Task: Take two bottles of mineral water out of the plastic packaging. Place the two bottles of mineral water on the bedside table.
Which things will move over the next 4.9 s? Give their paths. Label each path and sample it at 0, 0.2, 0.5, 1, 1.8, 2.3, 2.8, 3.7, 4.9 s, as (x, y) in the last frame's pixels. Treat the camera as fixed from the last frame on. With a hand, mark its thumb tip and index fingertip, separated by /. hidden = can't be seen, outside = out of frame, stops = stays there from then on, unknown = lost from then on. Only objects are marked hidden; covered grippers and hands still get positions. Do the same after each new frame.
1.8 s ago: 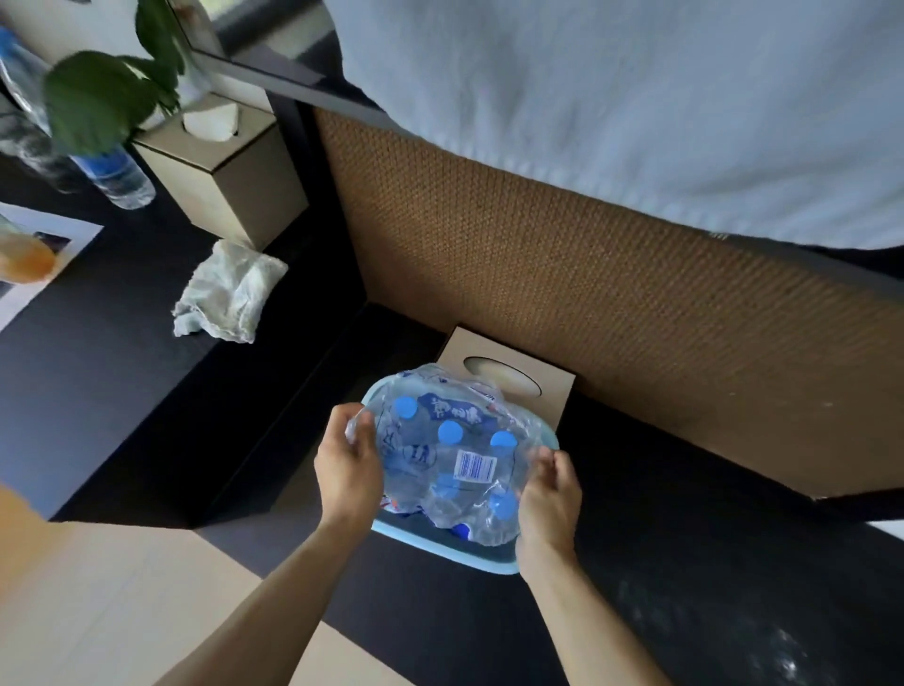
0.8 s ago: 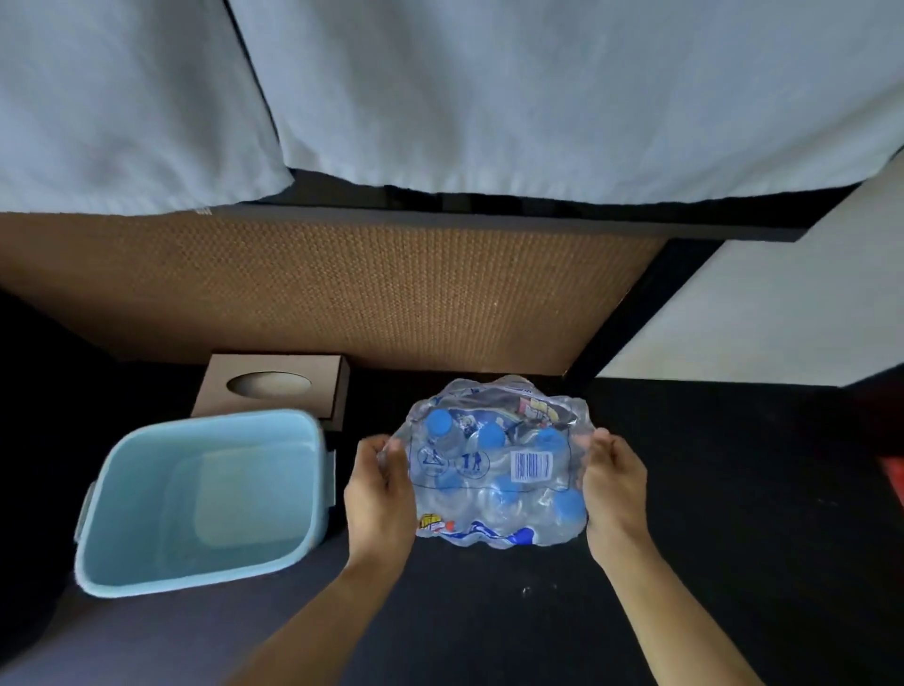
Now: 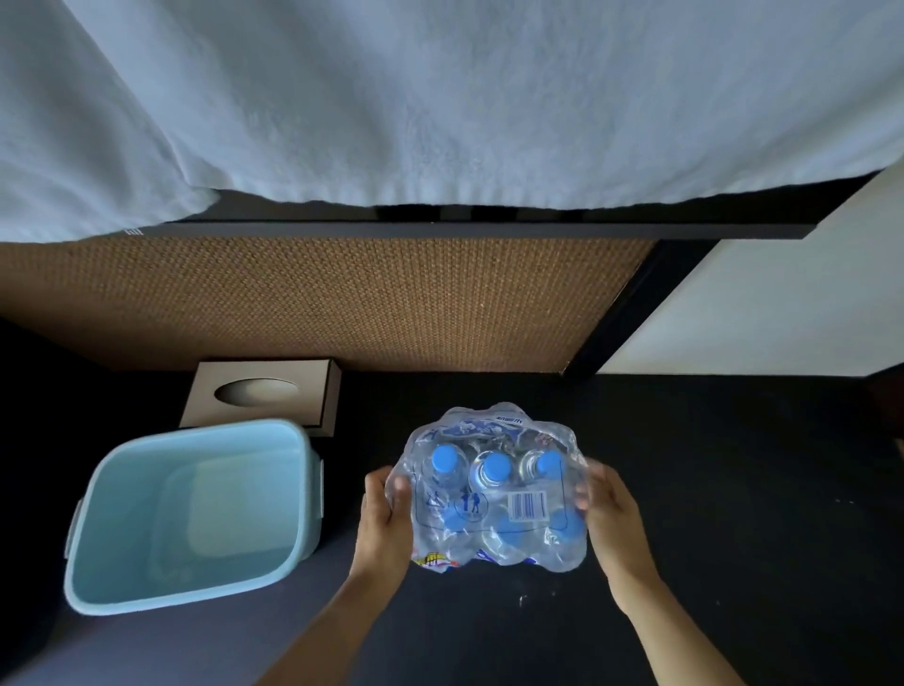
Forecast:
left hand: (408, 473)/(409, 481) (411, 457)/(402, 433) (469, 485)/(448, 438) (472, 471)/(459, 428) unknown
right hand: (586, 477)/(568, 469) (549, 446)/(559, 427) (463, 483)/(497, 458) (480, 458)/(508, 456) unknown

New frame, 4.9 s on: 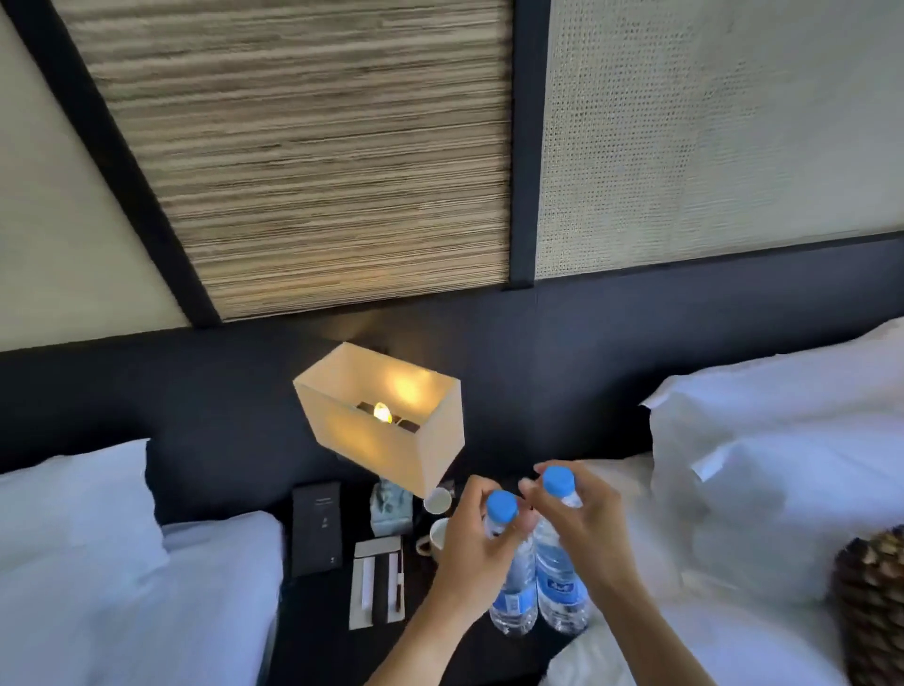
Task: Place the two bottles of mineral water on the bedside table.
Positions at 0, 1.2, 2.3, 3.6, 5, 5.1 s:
blue-capped water bottle: (510, 569) (485, 494) (479, 478) stops
blue-capped water bottle: (561, 556) (507, 486) (501, 477) stops
left hand: (534, 504)/(506, 510) (495, 462)/(490, 459) (486, 472)/(476, 450) (488, 477)/(477, 449) stops
right hand: (525, 487)/(533, 480) (498, 452)/(504, 447) (501, 461)/(504, 443) (500, 471)/(504, 448) stops

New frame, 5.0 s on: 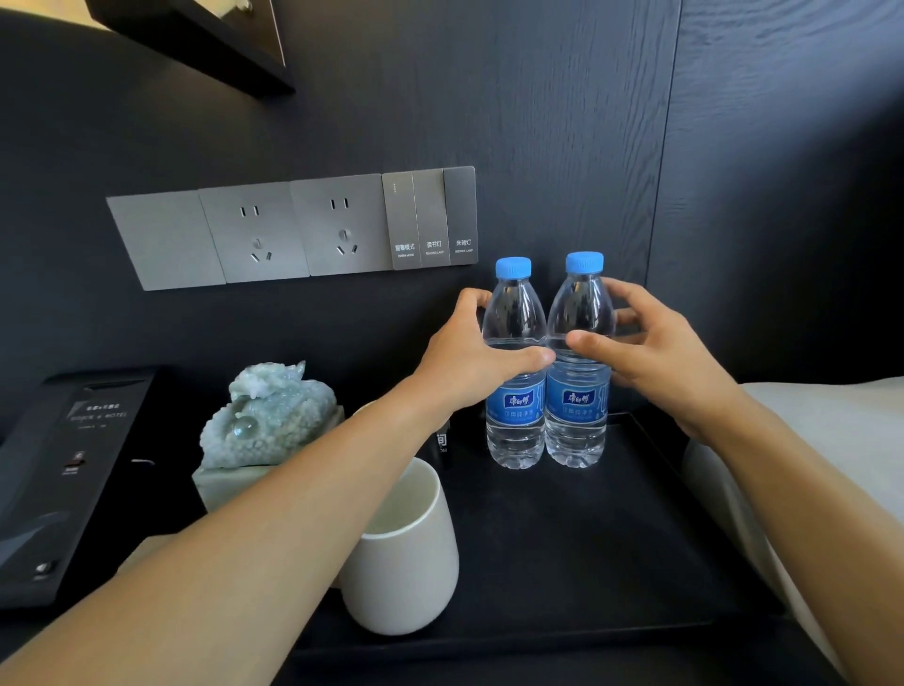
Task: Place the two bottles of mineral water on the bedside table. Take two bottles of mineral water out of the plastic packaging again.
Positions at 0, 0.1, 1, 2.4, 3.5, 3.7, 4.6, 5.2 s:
left hand: (556, 358)/(506, 304) (560, 348)/(493, 281) unknown

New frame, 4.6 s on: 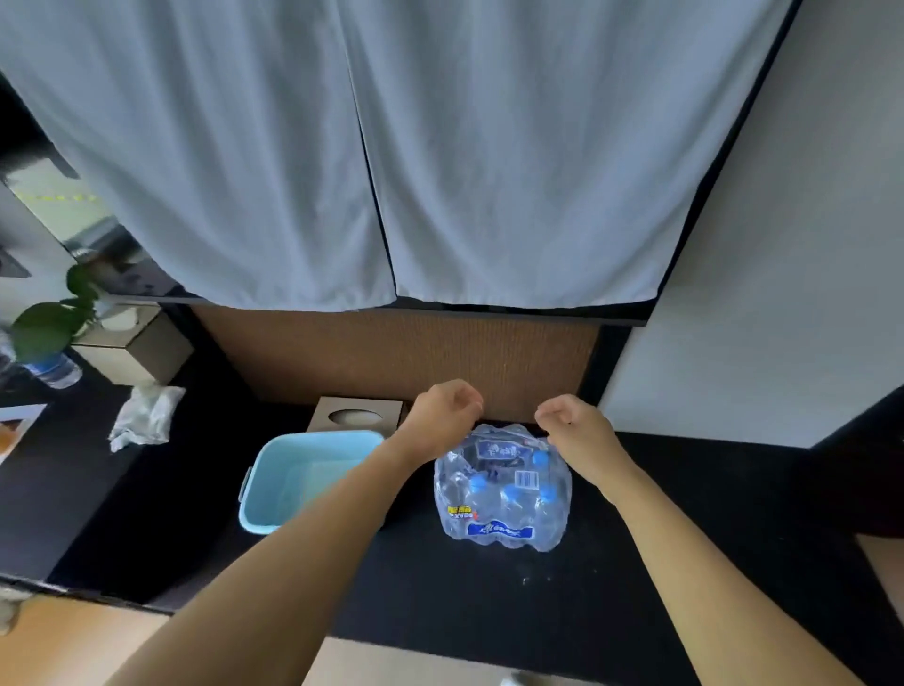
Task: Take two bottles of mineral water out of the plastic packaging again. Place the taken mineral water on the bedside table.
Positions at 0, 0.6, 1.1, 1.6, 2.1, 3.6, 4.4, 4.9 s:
blue-capped water bottle: (476, 505) (476, 496) (477, 497) (473, 493) (519, 404) hidden hidden hidden
blue-capped water bottle: (538, 477) (531, 469) (531, 476) (523, 472) (579, 403) hidden hidden hidden
left hand: (476, 404)/(483, 408) (460, 471)/(467, 470) (494, 494)/(488, 473) (488, 487)/(488, 468) (541, 396)/(544, 397) unknown
right hand: (541, 413)/(534, 414) (525, 461)/(536, 447) (522, 475)/(542, 463) (515, 463)/(529, 453) (587, 387)/(596, 377) unknown

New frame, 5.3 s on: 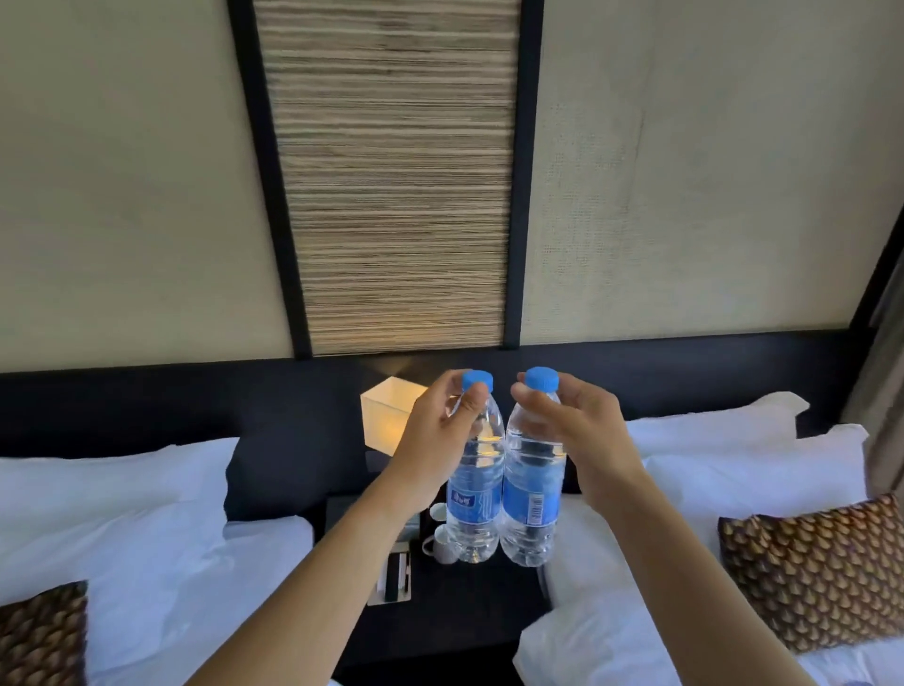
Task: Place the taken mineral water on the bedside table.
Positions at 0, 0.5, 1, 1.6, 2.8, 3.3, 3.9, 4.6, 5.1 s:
blue-capped water bottle: (475, 470) (482, 409) (483, 504) (478, 512) stops
blue-capped water bottle: (533, 471) (511, 406) (503, 500) (495, 511) stops
left hand: (485, 380)/(490, 380) (485, 360)/(488, 369) (489, 474)/(494, 474) (481, 483)/(482, 478) (482, 488)/(480, 481) (482, 489)/(480, 482) (484, 495)/(480, 486) stops
right hand: (519, 389)/(519, 399) (501, 369)/(501, 374) (500, 472)/(499, 473) (490, 485)/(490, 487) (493, 494)/(500, 486) (489, 496)/(503, 492) (491, 494)/(501, 484) stops

